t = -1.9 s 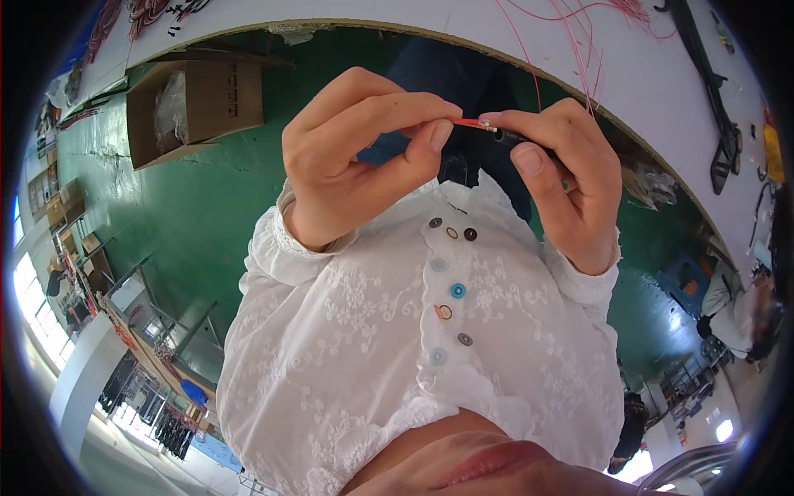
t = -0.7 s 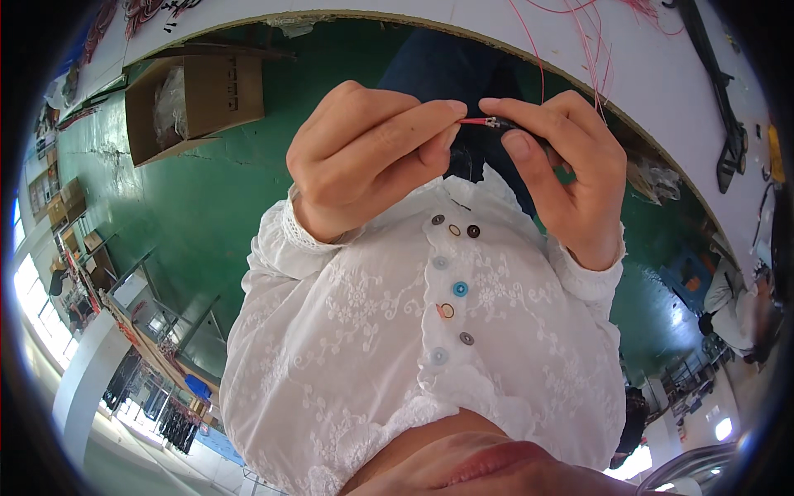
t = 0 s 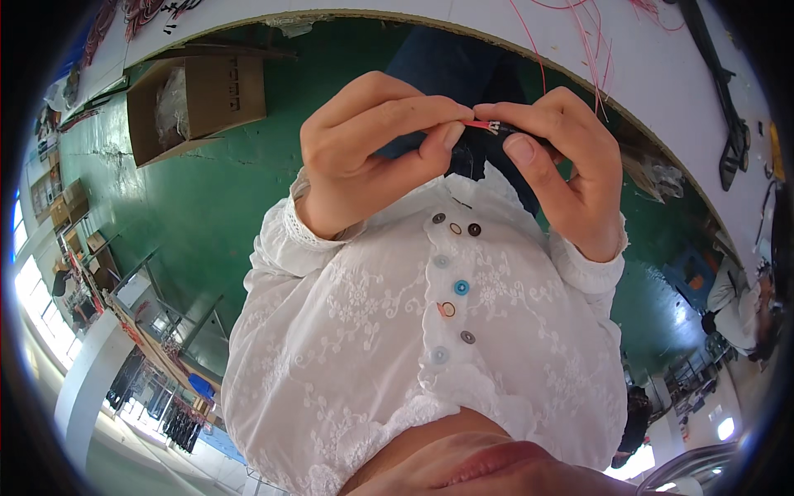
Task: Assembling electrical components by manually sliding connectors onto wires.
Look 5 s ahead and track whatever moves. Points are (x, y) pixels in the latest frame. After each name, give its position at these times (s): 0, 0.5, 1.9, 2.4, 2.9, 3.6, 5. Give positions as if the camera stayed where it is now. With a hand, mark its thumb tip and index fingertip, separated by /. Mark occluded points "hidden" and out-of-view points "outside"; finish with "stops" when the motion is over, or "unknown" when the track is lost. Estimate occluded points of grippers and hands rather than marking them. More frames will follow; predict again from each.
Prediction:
red-orange wire harness with white connector: (473, 124) (467, 115) (476, 121) (457, 124) (452, 130) (483, 144) (471, 140)
black sleeve tubing: (537, 140) (535, 133) (525, 138) (534, 135) (483, 145) (529, 154) (530, 164)
left hand: (440, 124)/(459, 108) (438, 117)/(459, 101) (442, 122)/(464, 113) (436, 142)/(490, 65) (446, 149)/(474, 29) (459, 146)/(464, 136) (450, 139)/(450, 134)
right hand: (504, 141)/(491, 115) (508, 138)/(493, 108) (511, 148)/(502, 117) (510, 139)/(509, 102) (479, 140)/(471, 122) (525, 159)/(511, 133) (505, 157)/(504, 142)

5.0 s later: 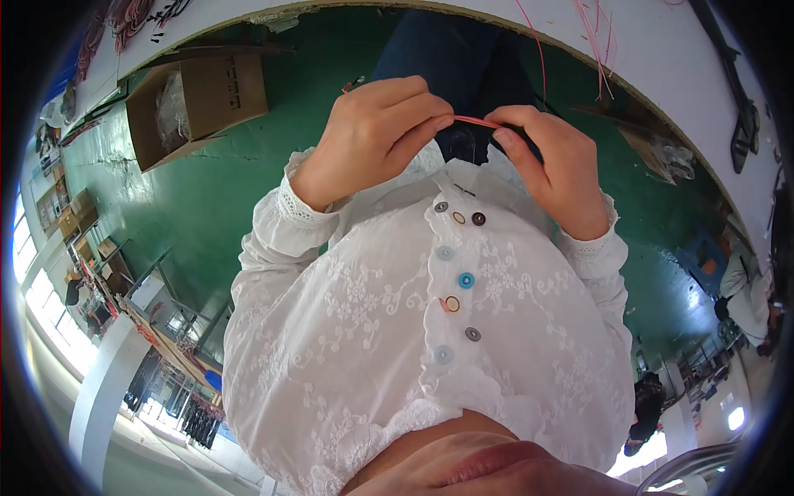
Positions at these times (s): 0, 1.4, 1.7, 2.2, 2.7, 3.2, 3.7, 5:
black sleeve tubing: (528, 141) (504, 139) (530, 138) (508, 142) (541, 137) (529, 140) (540, 141) (543, 135)
left hand: (442, 119)/(442, 114) (468, 133)/(468, 130) (442, 116)/(457, 124) (466, 129)/(469, 124) (437, 117)/(446, 123) (429, 121)/(437, 115) (445, 123)/(452, 111) (455, 125)/(463, 118)
right hand: (501, 135)/(500, 119) (486, 137)/(484, 120) (505, 128)/(504, 118) (488, 137)/(488, 121) (516, 129)/(518, 117) (507, 134)/(504, 122) (513, 134)/(512, 129) (511, 128)/(511, 126)

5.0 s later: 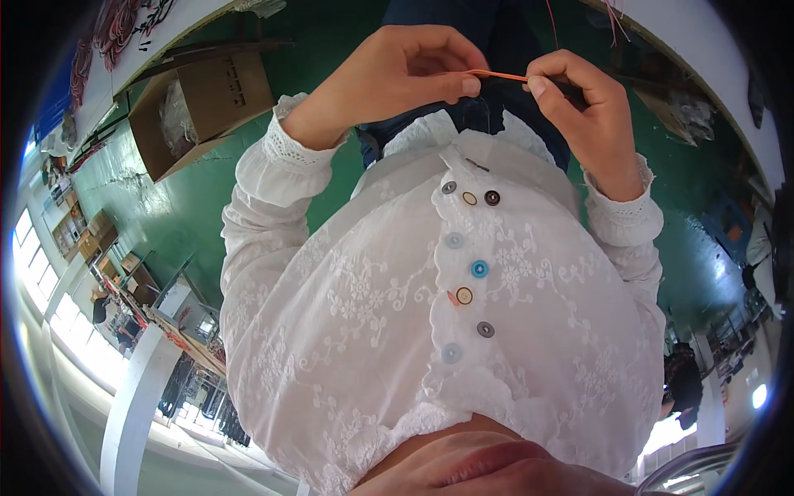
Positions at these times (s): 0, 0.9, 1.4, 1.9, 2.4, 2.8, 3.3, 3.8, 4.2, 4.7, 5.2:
red-orange wire harness with white connector: (484, 73) (489, 65) (511, 73) (502, 79) (502, 84) (498, 79) (494, 94) (457, 102) (478, 104) stops
black sleeve tubing: (567, 91) (573, 87) (572, 89) (561, 96) (550, 101) (552, 105) (542, 112) (508, 114) (518, 113) (519, 110) (526, 112)
left hand: (472, 87)/(478, 79) (488, 78)/(480, 75) (489, 85)/(498, 61) (476, 84)/(488, 70) (480, 88)/(491, 77) (480, 84)/(487, 72) (481, 99)/(492, 87) (458, 113)/(473, 90) (472, 104)/(483, 95) (471, 95)/(488, 81) (458, 106)/(465, 99)
right hand: (533, 85)/(531, 84) (538, 81)/(536, 80) (540, 84)/(538, 82) (543, 101)/(535, 84) (531, 102)/(525, 84) (529, 106)/(521, 88) (515, 110)/(510, 88) (490, 124)/(488, 102) (497, 115)/(499, 100) (504, 103)/(504, 92) (513, 117)/(509, 100)

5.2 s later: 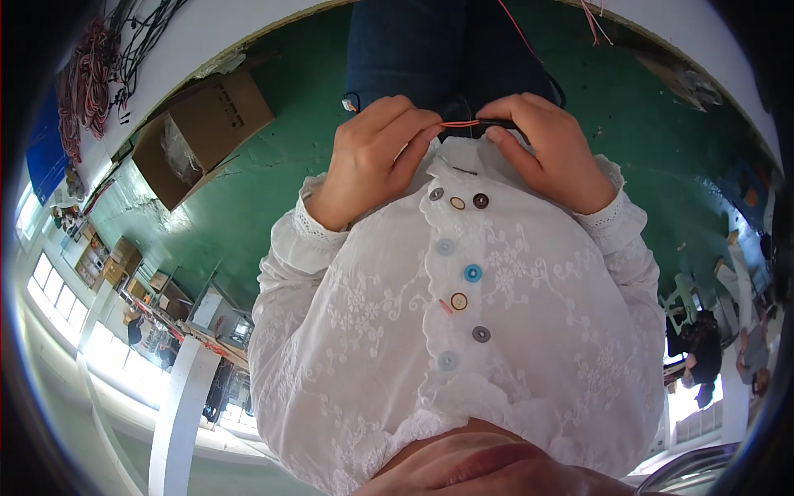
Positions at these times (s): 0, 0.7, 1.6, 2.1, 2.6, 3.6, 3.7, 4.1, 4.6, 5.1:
red-orange wire harness with white connector: (452, 124) (456, 129) (454, 119) (456, 125) (468, 123) (466, 130) (451, 131) (441, 143) (472, 124) (483, 140)
black sleeve tubing: (504, 124) (483, 133) (516, 119) (496, 125) (505, 127) (493, 133) (481, 138) (470, 147) (521, 127) (531, 132)
left hand: (432, 129)/(437, 122) (451, 134)/(452, 129) (439, 131)/(438, 126) (436, 129)/(439, 125) (459, 128)/(462, 116) (462, 135)/(459, 130) (453, 137)/(451, 134) (438, 146)/(444, 139) (460, 128)/(469, 115) (464, 142)/(477, 129)
right hand: (491, 131)/(484, 114) (478, 138)/(470, 122) (487, 122)/(490, 112) (493, 131)/(487, 119) (488, 128)/(488, 120) (478, 141)/(482, 124) (471, 147)/(472, 126) (467, 147)/(474, 141) (497, 131)/(497, 121) (506, 141)/(501, 134)

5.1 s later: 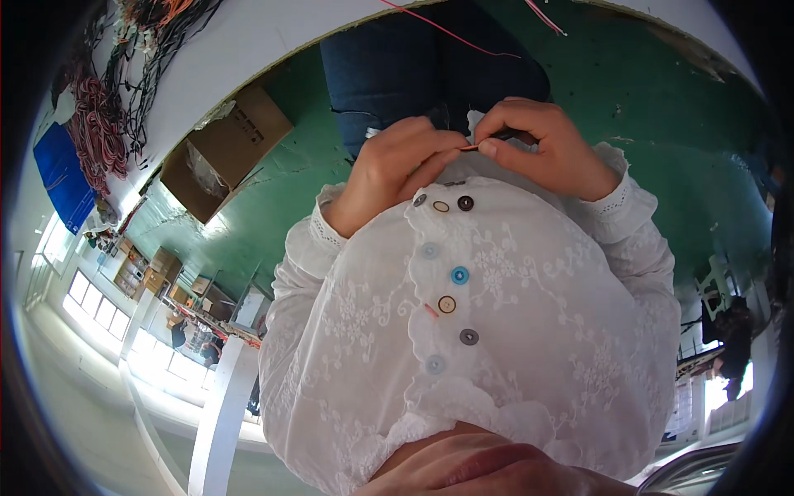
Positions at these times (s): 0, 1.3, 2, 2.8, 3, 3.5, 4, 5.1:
red-orange wire harness with white connector: (464, 148) (464, 128) (464, 138) (469, 140) (467, 141) (467, 142) (472, 147) (464, 145)
black sleeve tubing: (511, 134) (518, 126) (501, 132) (505, 140) (503, 141) (508, 139) (504, 148) (500, 145)
left hand: (446, 152)/(456, 139) (449, 135)/(450, 123) (450, 147)/(449, 140) (464, 149)/(463, 139) (467, 149)/(465, 141) (462, 150)/(459, 142) (466, 154)/(467, 147) (461, 152)/(460, 146)
right hand: (485, 147)/(481, 140) (496, 134)/(489, 121) (487, 141)/(478, 126) (486, 149)/(484, 133) (483, 146)/(482, 133) (490, 144)/(482, 130) (485, 154)/(480, 139) (484, 152)/(481, 140)

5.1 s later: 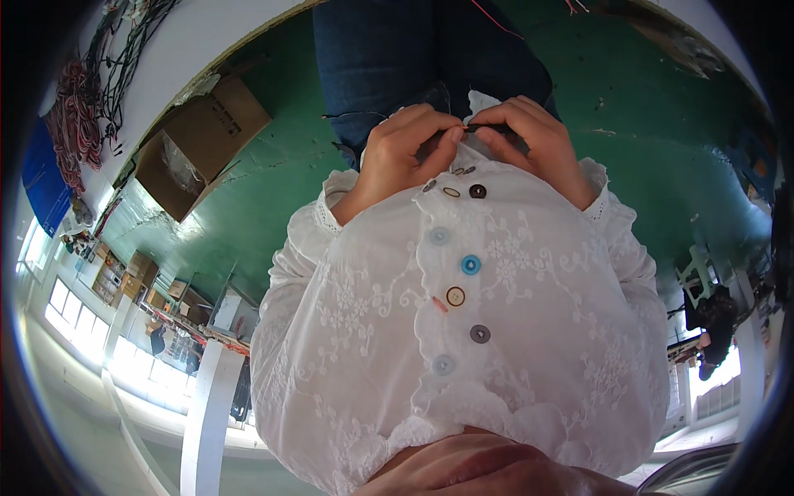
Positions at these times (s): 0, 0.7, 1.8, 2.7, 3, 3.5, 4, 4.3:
black sleeve tubing: (499, 128) (500, 125) (499, 124) (498, 128) (493, 129) (471, 137) stops
right hand: (482, 135)/(480, 122) (483, 132)/(481, 121) (483, 129)/(480, 115) (480, 134)/(477, 119) (478, 137)/(473, 116) (470, 149)/(463, 127) (476, 147)/(470, 124) (477, 152)/(470, 129)

